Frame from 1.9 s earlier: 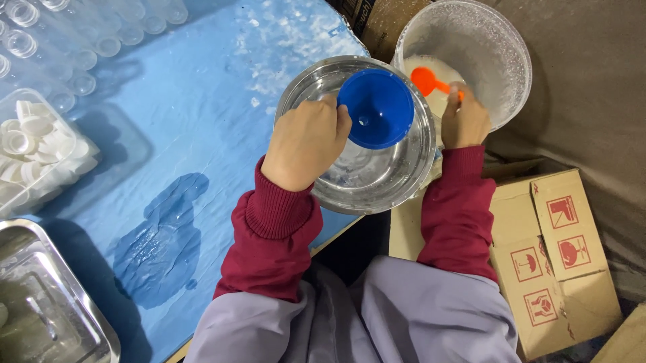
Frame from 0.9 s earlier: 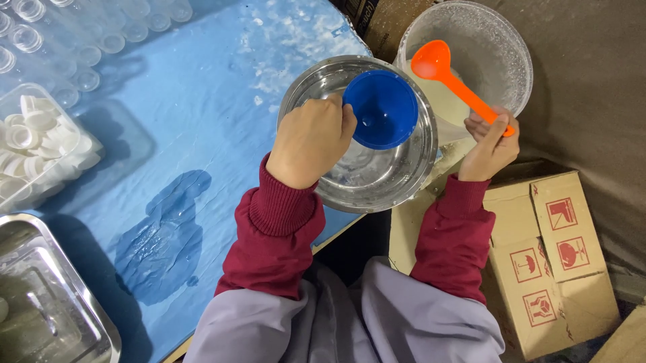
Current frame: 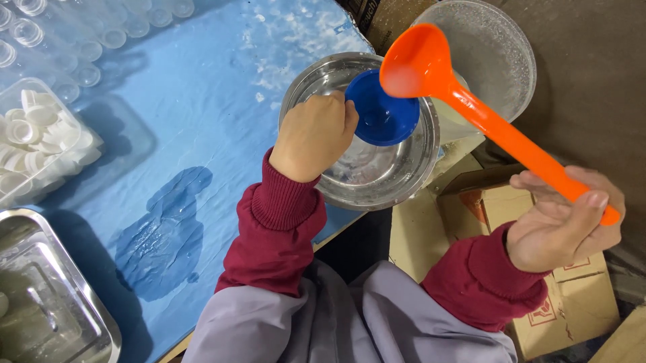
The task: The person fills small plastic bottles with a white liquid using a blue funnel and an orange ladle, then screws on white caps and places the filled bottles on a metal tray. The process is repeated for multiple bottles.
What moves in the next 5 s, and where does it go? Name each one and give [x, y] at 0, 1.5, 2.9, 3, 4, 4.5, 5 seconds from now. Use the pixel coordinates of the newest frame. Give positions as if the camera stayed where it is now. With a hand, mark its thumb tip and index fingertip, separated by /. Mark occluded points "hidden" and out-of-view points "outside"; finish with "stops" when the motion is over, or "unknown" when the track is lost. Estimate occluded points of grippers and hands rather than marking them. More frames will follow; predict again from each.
orange ladle: [482, 116] [438, 94] [511, 66] [520, 64] [459, 141] [560, 83] [446, 98]
right hand: [602, 194]/[567, 180] [456, 88]/[454, 92] [596, 119]/[568, 103] [619, 127]/[587, 104] [557, 229]/[537, 203] [626, 229]/[634, 202] [469, 94]/[464, 100]

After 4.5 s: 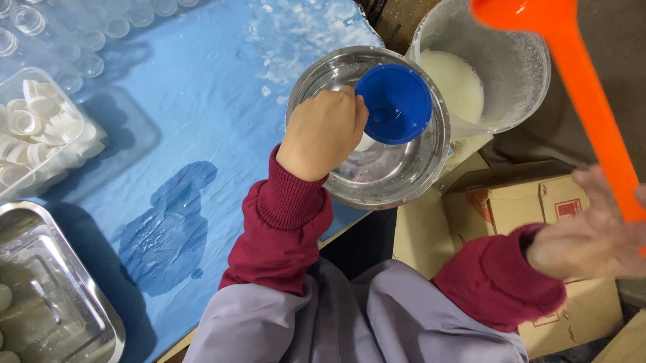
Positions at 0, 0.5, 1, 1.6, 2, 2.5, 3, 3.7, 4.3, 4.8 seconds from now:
orange ladle: [580, 81] [455, 94] [464, 86] [478, 85] [531, 71] [498, 124] [463, 148] [545, 67] [451, 98] [481, 70]
right hand: [645, 235]/outside [479, 91]/[474, 96] [509, 94]/[492, 86] [539, 120]/[519, 110] [637, 147]/[602, 120] [640, 208]/[608, 187] [574, 234]/[548, 210] [625, 166]/[609, 130] [455, 92]/[450, 96] [547, 90]/[526, 82]

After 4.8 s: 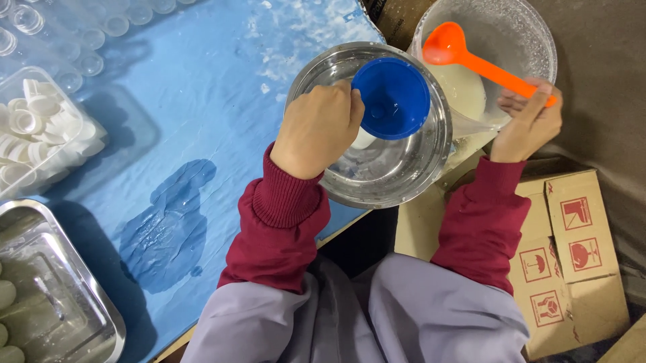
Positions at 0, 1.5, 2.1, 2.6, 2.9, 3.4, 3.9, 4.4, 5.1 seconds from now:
orange ladle: [481, 67] [530, 113] [475, 129] [578, 44] [466, 83] [463, 81] [477, 81] [521, 62] [489, 117]
right hand: [549, 87]/[528, 79] outside/[624, 205] [604, 229]/[570, 194] [609, 132]/[595, 120] [498, 88]/[491, 84] [509, 84]/[494, 83] [540, 107]/[522, 99] [618, 134]/[590, 109] [621, 220]/[591, 194]

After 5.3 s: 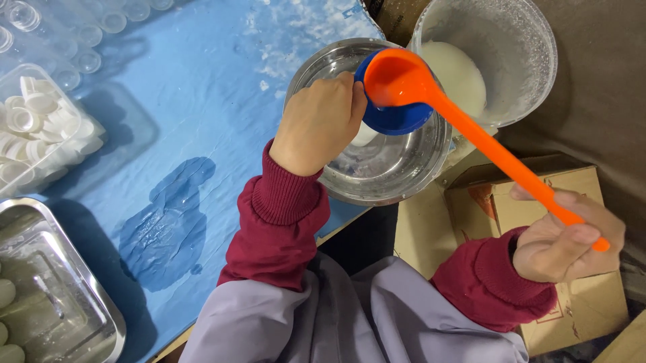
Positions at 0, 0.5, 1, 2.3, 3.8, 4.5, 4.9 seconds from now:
orange ladle: [469, 128] [510, 121] [508, 56] [475, 85] [478, 81] [504, 109] [467, 123]
blue funnel: [394, 107] [395, 94] [401, 89] [394, 95] [395, 90] [390, 96] [391, 107]
right hand: [591, 224]/[570, 202] [634, 247]/[611, 223] [559, 101]/[549, 85] [536, 101]/[515, 95] [544, 120]/[524, 109] [628, 185]/[592, 161] [591, 205]/[564, 184]

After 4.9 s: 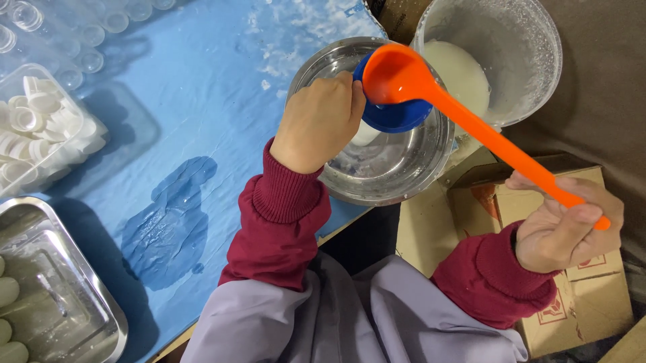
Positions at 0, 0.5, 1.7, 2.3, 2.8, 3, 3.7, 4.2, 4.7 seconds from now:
orange ladle: [469, 122] [472, 131] [471, 75] [487, 77] [544, 70] [525, 92] [486, 117] [469, 140] [544, 86]
blue funnel: [393, 106] [393, 106] [396, 91] [398, 93] [392, 96] [392, 95] [395, 101] [394, 103] [395, 92]
right hand: [596, 205]/[569, 184] [590, 228]/[568, 203] [525, 82]/[508, 78] [562, 118]/[537, 108] outside/[628, 125] outside/[625, 147] [623, 222]/[594, 196] [586, 224]/[568, 205] [643, 205]/outside

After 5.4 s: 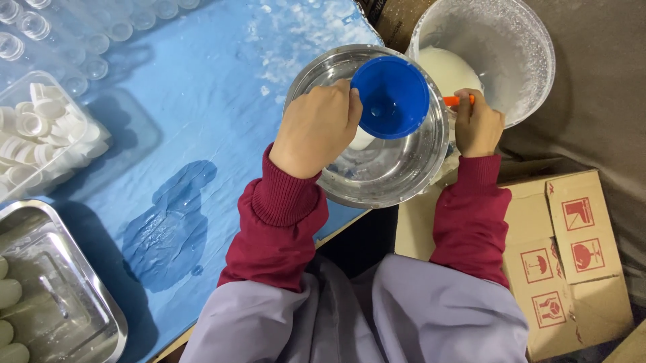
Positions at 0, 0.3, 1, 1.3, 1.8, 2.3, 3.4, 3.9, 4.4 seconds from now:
orange ladle: [451, 101] [466, 82] [507, 74] [526, 76] [480, 119] [463, 132] [529, 79] [451, 102] [479, 76]
blue funnel: [390, 97] [386, 98] [384, 99] [384, 101] [387, 112] [386, 113] [388, 100] stops
right hand: [466, 94]/[459, 99] [521, 89]/[503, 87] [588, 119]/[563, 103] outside/[610, 122] [625, 181]/[581, 165] [597, 207]/[570, 189] [621, 171]/[605, 134] [464, 97]/[461, 102] [547, 99]/[527, 92]

